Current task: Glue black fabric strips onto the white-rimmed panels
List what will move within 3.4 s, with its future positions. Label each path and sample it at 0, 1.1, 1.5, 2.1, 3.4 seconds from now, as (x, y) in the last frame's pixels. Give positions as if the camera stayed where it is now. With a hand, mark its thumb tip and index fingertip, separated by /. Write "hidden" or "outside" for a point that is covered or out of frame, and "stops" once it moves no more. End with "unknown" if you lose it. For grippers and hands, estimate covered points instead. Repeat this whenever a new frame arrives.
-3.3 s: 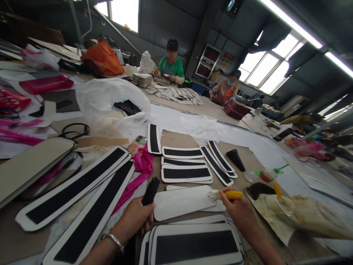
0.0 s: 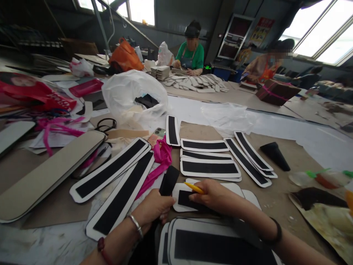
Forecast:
yellow-handled glue brush: (196, 189) (245, 193) (243, 194) (242, 192) (297, 257)
bundle of black fabric strips: (168, 184) (171, 184) (176, 185) (176, 185) (163, 218)
black fabric strip: (212, 209) (208, 199) (207, 200) (207, 199) (220, 250)
white rounded panel: (205, 197) (205, 197) (205, 197) (207, 200) (222, 253)
left hand: (181, 199)/(169, 206) (180, 197)/(170, 210) (187, 195)/(173, 213) (185, 196)/(172, 211) (179, 231)/outside
right hand: (193, 198)/(200, 203) (241, 197)/(244, 203) (241, 198)/(243, 202) (245, 197)/(247, 198) (272, 246)/outside

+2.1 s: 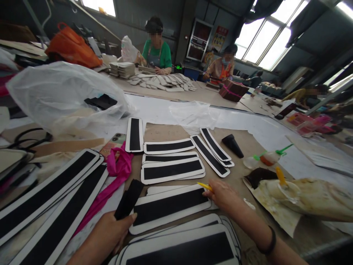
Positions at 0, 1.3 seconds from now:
yellow-handled glue brush: (205, 187) (242, 241)
bundle of black fabric strips: (129, 201) (96, 257)
black fabric strip: (169, 205) outside
white rounded panel: (169, 207) outside
left hand: (140, 211)/(120, 236) outside
right hand: (207, 191)/(210, 192) (223, 240)/(234, 255)

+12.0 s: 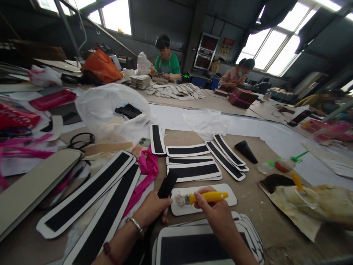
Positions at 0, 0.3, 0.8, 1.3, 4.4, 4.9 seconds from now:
yellow-handled glue brush: (203, 197) (209, 200) (248, 195) (221, 200) hidden hidden
right hand: (199, 192)/(200, 195) (203, 193)/(203, 196) (241, 192)/(240, 194) (217, 194)/(216, 198) unknown

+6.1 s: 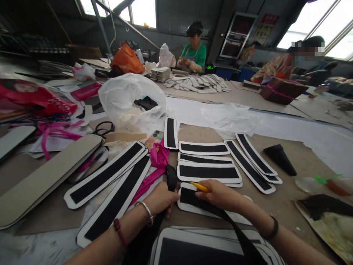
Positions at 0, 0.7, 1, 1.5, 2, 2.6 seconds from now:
yellow-handled glue brush: (201, 188) (204, 192) (257, 200) (248, 200) (245, 198) (245, 200)
left hand: (179, 198)/(177, 198) (183, 197)/(177, 203) (183, 198)/(174, 207) (187, 197)/(174, 206) (188, 196)/(176, 209) (190, 199)/(176, 208)
right hand: (198, 195)/(200, 198) (205, 206)/(208, 203) (250, 205)/(255, 213) (245, 205)/(246, 208) (244, 203)/(243, 206) (245, 205)/(247, 206)

